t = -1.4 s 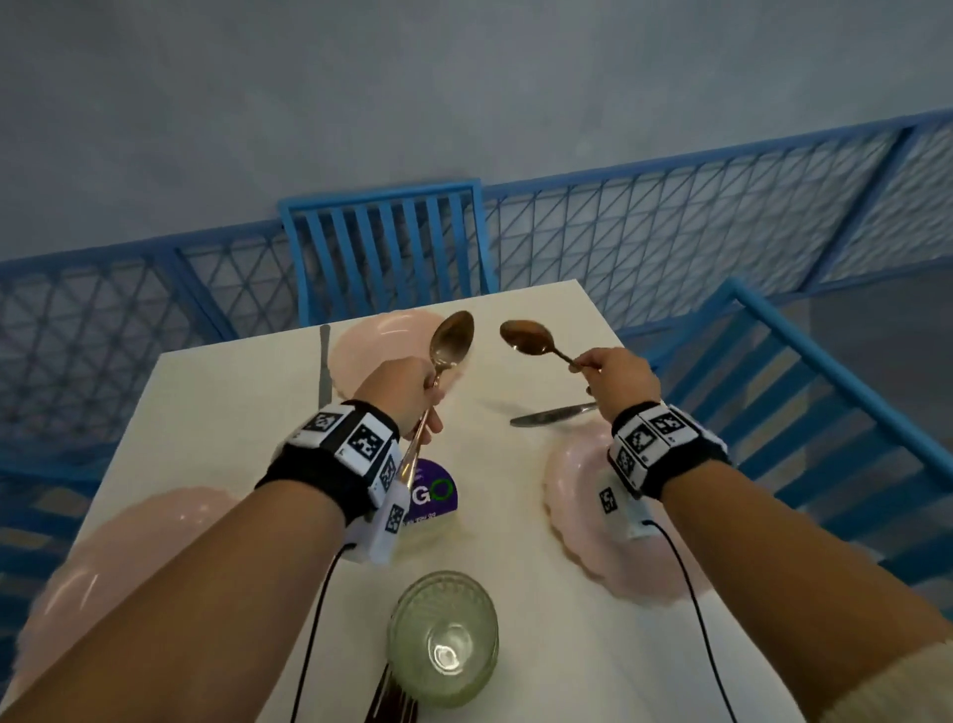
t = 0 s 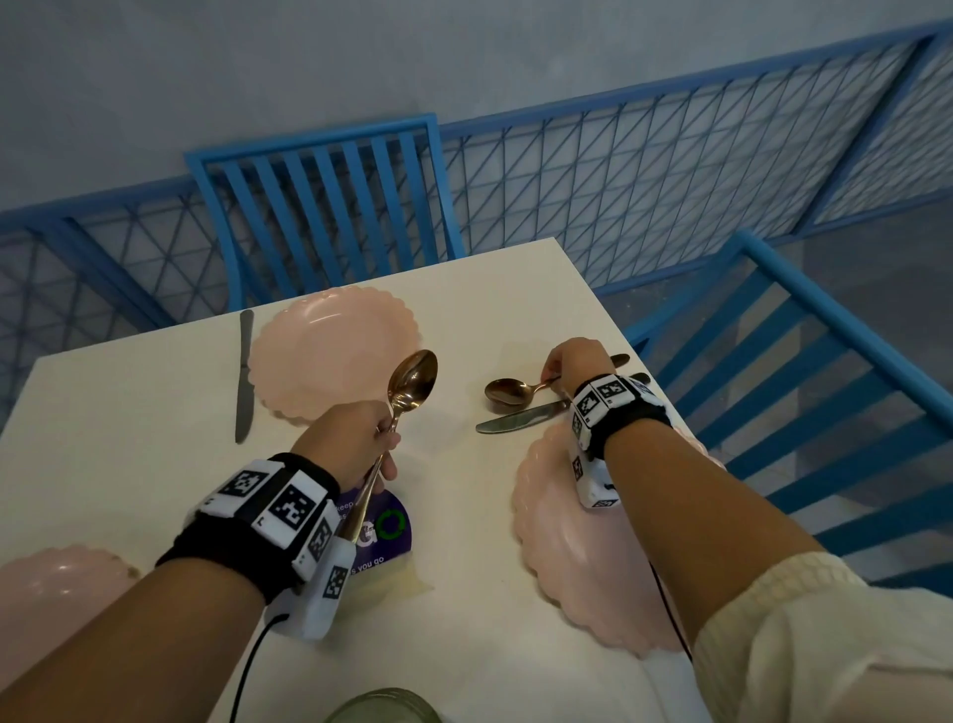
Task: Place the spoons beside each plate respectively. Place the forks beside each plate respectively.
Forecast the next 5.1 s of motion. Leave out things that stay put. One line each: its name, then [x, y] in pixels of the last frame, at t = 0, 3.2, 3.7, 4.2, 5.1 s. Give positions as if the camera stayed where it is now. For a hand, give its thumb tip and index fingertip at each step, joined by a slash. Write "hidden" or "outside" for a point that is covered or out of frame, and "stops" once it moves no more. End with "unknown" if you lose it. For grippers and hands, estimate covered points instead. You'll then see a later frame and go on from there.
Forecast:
copper spoon: [384, 440] hidden hidden [216, 369] [216, 369]

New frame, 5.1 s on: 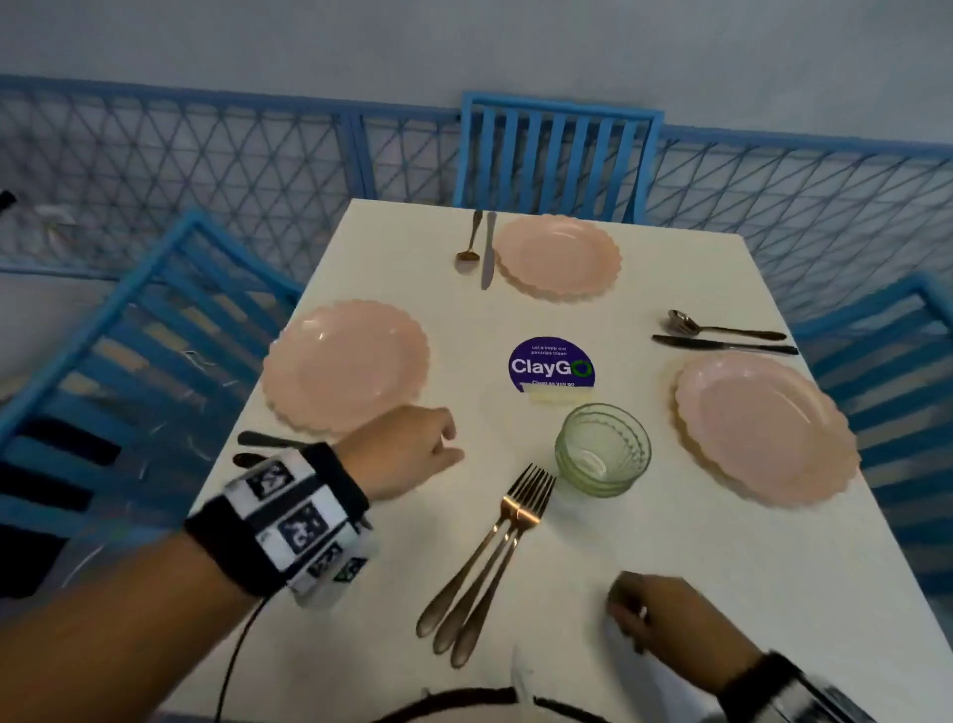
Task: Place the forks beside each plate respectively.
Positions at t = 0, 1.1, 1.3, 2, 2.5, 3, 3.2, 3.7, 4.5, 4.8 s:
copper fork: [502, 564] [487, 520] [520, 456] [730, 452] [737, 514] [766, 515] [770, 515] [778, 515] [764, 519] [764, 519]
copper fork: [479, 549] [479, 517] [508, 452] [660, 407] [668, 429] [675, 437] [679, 440] [677, 443] [502, 380] [377, 329]
copper fork: [491, 558] [483, 516] [513, 451] [655, 406] [661, 427] [660, 433] [665, 436] [660, 436] [507, 380] [458, 344]

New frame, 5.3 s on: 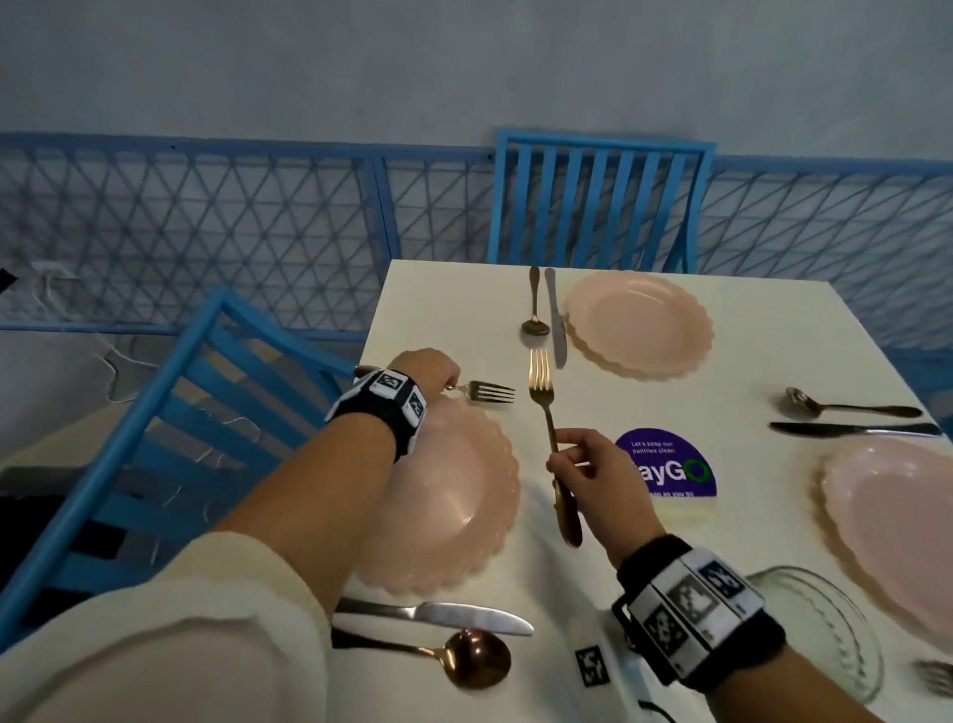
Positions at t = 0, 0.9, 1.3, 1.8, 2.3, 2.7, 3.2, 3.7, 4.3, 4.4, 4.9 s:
copper fork: [552, 443] [528, 435] [526, 442] [530, 442] [554, 463] [693, 526] [894, 506] hidden hidden hidden hidden
left hand: [441, 381]/[447, 381] [438, 379]/[440, 377] [439, 377]/[440, 375] [449, 362]/[454, 345] [563, 457]/[571, 472] [690, 518]/[694, 535] [869, 529]/[883, 487] unknown
right hand: [554, 454]/[549, 436] [528, 442]/[524, 424] [528, 449]/[522, 430] [531, 448]/[525, 430] [549, 480]/[553, 471] [723, 541]/[719, 515] [910, 504]/[897, 500] unknown

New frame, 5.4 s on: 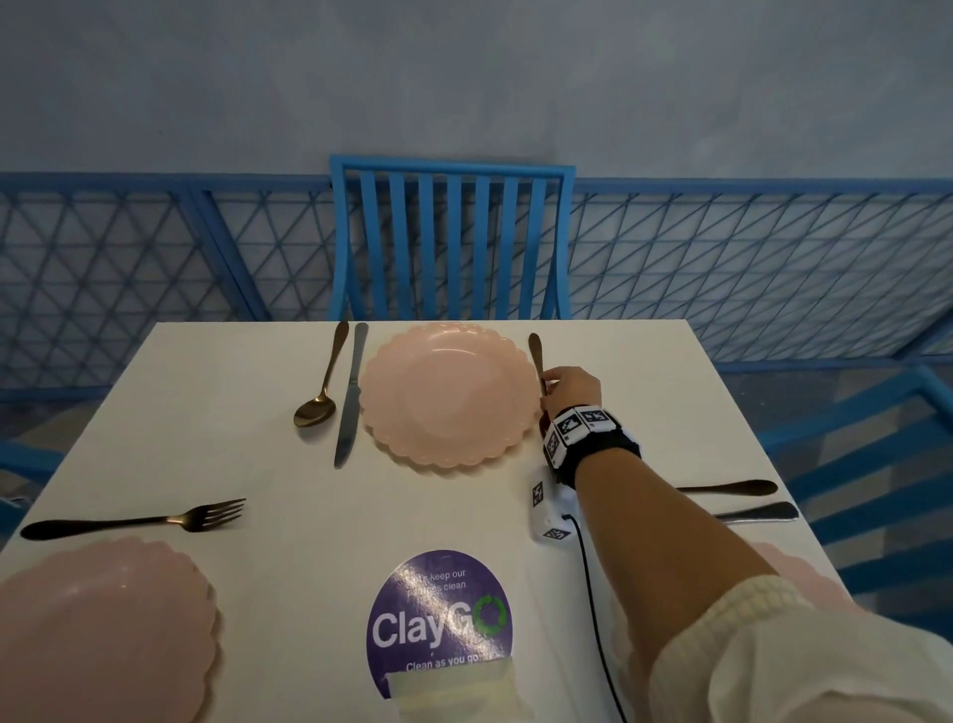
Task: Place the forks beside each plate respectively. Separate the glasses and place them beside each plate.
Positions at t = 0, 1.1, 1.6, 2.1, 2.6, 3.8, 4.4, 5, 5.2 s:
ribbed greenish glass: outside outside outside outside outside [351, 470] [341, 505] stops
ribbed greenish glass: hidden hidden hidden hidden hidden [489, 701] outside [579, 711] [575, 656]
ribbed greenish glass: hidden hidden hidden hidden hidden [487, 717] outside [586, 710] [636, 614]

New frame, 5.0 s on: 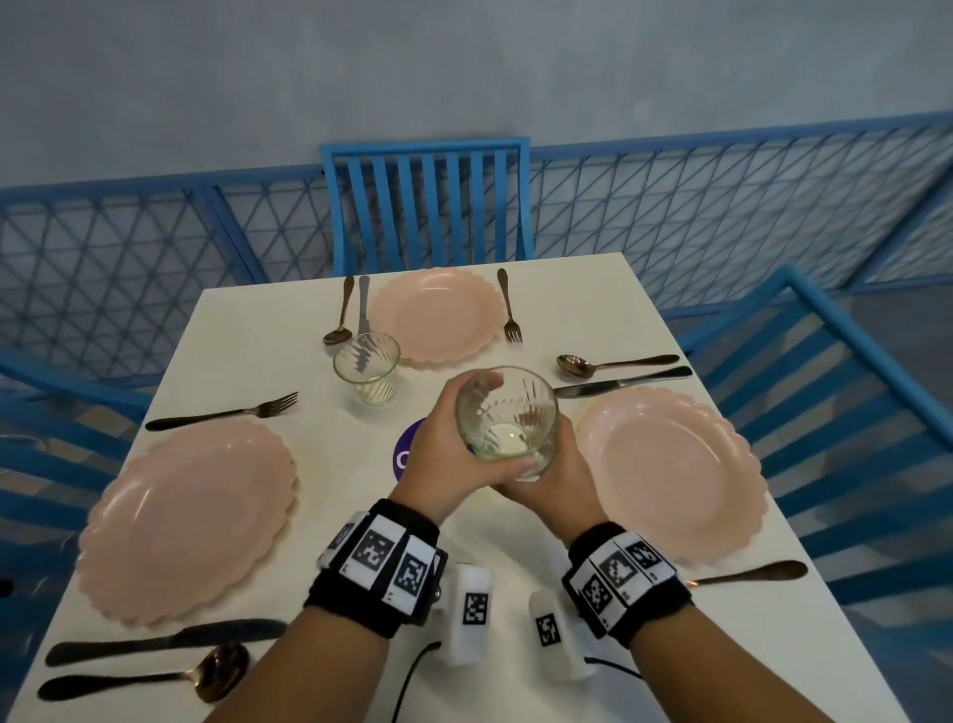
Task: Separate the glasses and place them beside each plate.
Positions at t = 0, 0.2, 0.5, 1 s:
ribbed greenish glass: [506, 416] [504, 395] [482, 414] [468, 435]
ribbed greenish glass: [524, 452] [558, 412] [558, 389] [553, 397]
left hand: [538, 465]/[496, 382] [535, 444]/[492, 365] [512, 454]/[473, 387] [497, 479]/[457, 405]
right hand: [485, 477]/[529, 412] [512, 435]/[563, 382] [527, 413]/[579, 371] [531, 431]/[595, 384]

